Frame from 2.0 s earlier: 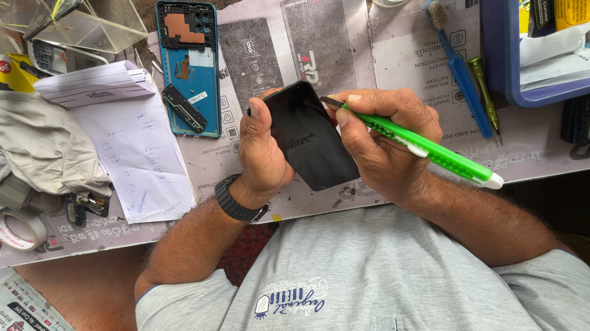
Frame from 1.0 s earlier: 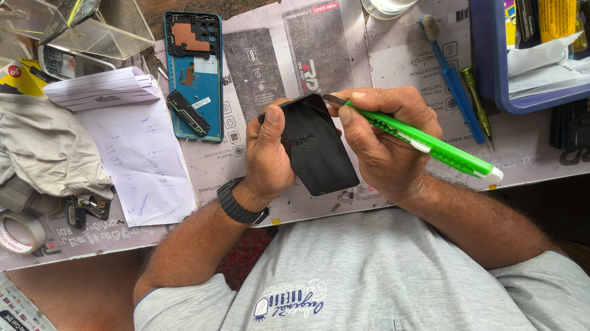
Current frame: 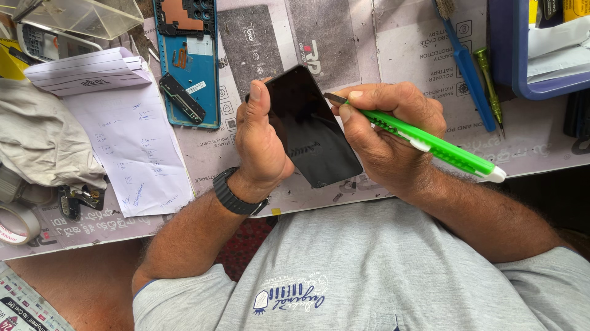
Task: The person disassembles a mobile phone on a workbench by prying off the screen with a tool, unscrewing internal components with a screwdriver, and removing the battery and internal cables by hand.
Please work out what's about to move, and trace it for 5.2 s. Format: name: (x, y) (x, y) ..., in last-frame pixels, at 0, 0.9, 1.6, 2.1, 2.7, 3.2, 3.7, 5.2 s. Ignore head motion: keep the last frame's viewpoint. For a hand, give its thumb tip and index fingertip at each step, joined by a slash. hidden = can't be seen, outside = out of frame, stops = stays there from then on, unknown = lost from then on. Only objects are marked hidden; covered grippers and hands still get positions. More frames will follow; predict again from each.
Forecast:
black smartphone with exposed battery: (310, 127) (299, 117) (295, 112) (295, 112) (306, 115) (307, 120) (313, 128) (309, 123)
green utility knife: (421, 139) (416, 151) (426, 170) (434, 175) (429, 146) (420, 126) (425, 117) (413, 131)
left hand: (252, 86)/(282, 95) (234, 82)/(277, 65) (230, 75)/(273, 57) (227, 73)/(267, 50) (244, 70)/(267, 83) (250, 74)/(276, 100) (267, 82)/(292, 95) (256, 69)/(278, 102)
right hand: (346, 100)/(356, 98) (347, 116)/(356, 115) (359, 136)/(367, 135) (365, 145)/(370, 140) (356, 113)/(362, 109) (345, 91)/(355, 88) (348, 80)/(359, 73) (344, 90)/(352, 89)

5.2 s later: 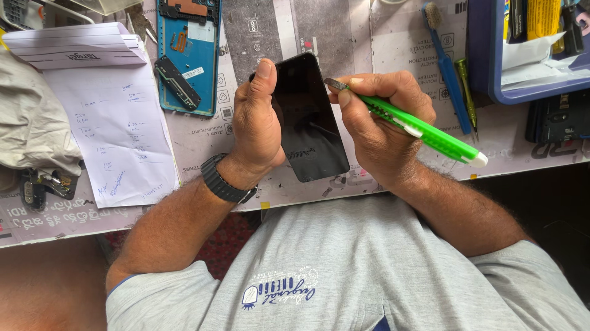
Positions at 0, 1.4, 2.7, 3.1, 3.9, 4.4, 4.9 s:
black smartphone with exposed battery: (307, 118) (299, 101) (303, 98) (292, 105) (288, 111) (305, 103) (304, 107)
green utility knife: (409, 123) (416, 162) (440, 172) (392, 105) (379, 121) stops
left hand: (263, 61)/(280, 95) (247, 60)/(266, 37) (249, 50)/(280, 43) (273, 59)/(294, 60) (268, 74)/(280, 39) (300, 90)/(287, 34) (299, 96)/(285, 35)
right hand: (347, 87)/(354, 85) (360, 129)/(365, 131) (370, 152)/(378, 152) (384, 132)/(415, 127) (312, 160)/(327, 153) (330, 144)/(344, 142) (325, 144)/(338, 144)

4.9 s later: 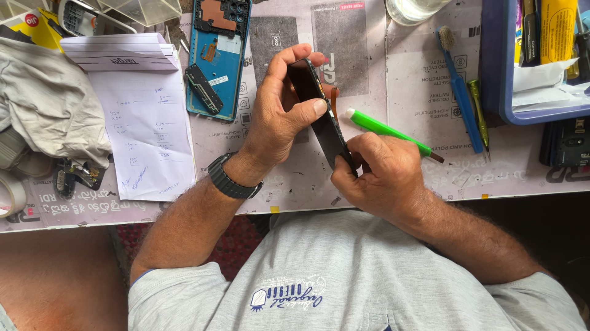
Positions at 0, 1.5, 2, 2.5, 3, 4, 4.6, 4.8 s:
black smartphone with exposed battery: (322, 117) (314, 98) (320, 101) (320, 113) (320, 121) (297, 137) (310, 131) (312, 130)
green utility knife: (393, 134) (393, 134) (393, 134) (393, 134) (393, 134) (394, 205) (382, 194) (379, 194)
left hand: (318, 107)/(308, 51) (269, 73)/(335, 79) (278, 77)/(341, 89) (321, 121)/(345, 95) (320, 107)/(319, 97) (294, 179)/(272, 145) (321, 198)/(288, 144) (321, 191)/(290, 143)
right hand: (339, 153)/(352, 153) (337, 142)/(351, 120) (332, 112)/(349, 108) (321, 225)/(313, 194) (324, 196)/(316, 181) (357, 199)/(362, 188) (366, 179)/(360, 169) (361, 180)/(357, 170)

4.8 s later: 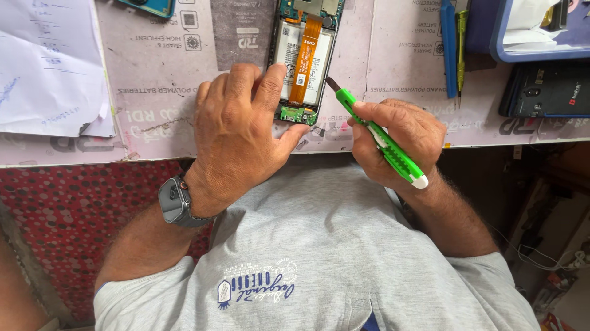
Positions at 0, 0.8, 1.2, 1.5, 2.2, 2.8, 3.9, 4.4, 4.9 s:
black smartphone with exposed battery: (307, 52) (305, 54) (304, 55) (303, 54) (305, 45) (314, 44) (293, 51) (286, 41) (282, 32)
green utility knife: (379, 134) (374, 132) (357, 129) (376, 123) (387, 48) stops
left hand: (307, 133)/(280, 65) (304, 117)/(279, 67) (307, 119)/(281, 69) (309, 119)/(282, 70) (301, 127)/(268, 58) (297, 120)/(262, 54) (282, 62)/(291, 46) (290, 84)/(279, 19) (295, 89)/(279, 13)
right hand: (359, 118)/(360, 103) (353, 115)/(355, 104) (334, 114)/(340, 103) (354, 99)/(357, 95) (348, 59)/(354, 13) outside (304, 87)/(319, 30) (302, 123)/(287, 121) (379, 70)/(405, 24)

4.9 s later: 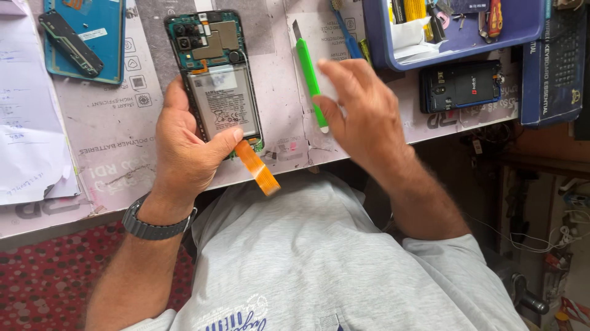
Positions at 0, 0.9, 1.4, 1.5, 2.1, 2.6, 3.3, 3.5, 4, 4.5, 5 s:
black smartphone with exposed battery: (216, 85) (215, 90) (214, 88) (206, 81) (208, 86) (197, 111) (191, 107) (187, 104) (188, 105) (192, 109) (197, 108)
green utility knife: (310, 76) (297, 146) (287, 151) (310, 140) (301, 76) (279, 145) (276, 148) (277, 149) (273, 148) (246, 177) (237, 171)
left hand: (238, 128)/(210, 70) (231, 137)/(194, 78) (230, 132)/(198, 75) (226, 129)/(193, 69) (222, 131)/(207, 68) (219, 135)/(205, 79) (219, 128)/(207, 87) (221, 122)/(202, 85) (210, 113)/(192, 82) (212, 111)/(194, 83) (218, 111)/(198, 84)
right hand: (308, 99)/(316, 60) (304, 148)/(300, 125) (305, 152)/(300, 140) (314, 143)/(312, 122) (306, 99)/(309, 75) (302, 146)/(297, 127) (295, 158)/(283, 130) (296, 159)/(283, 132) (306, 159)/(288, 133) (282, 176)/(263, 166) (277, 170)/(256, 159)

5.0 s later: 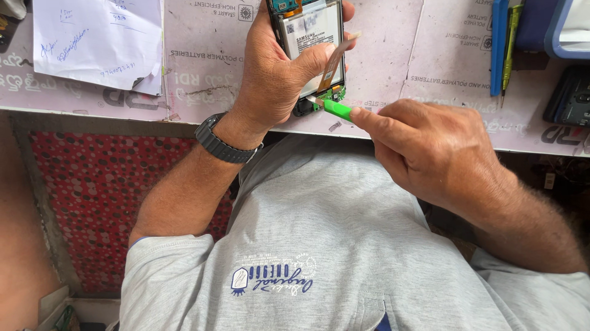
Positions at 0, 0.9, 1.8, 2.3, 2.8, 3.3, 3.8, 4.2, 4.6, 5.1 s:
black smartphone with exposed battery: (310, 39) (306, 34) (300, 28) (298, 28) (302, 28) (303, 32) (303, 32) (299, 29) stops
green utility knife: (348, 113) (347, 118) (355, 116) (347, 108) (353, 113) (362, 115) (357, 110) (349, 113) (350, 114) (345, 113)
left hand: (330, 48)/(321, 11) (263, 2)/outside (274, 27)/outside (275, 27)/outside (279, 30)/outside (280, 27)/outside (281, 29)/outside (283, 33)/outside (285, 29)/outside (284, 24)/outside
right hand: (369, 131)/(353, 112) (357, 130)/(342, 117) (356, 123)/(346, 112) (359, 121)/(347, 109) (363, 131)/(358, 108) (369, 122)/(367, 118) (363, 122)/(363, 110) (353, 128)/(356, 101) stops

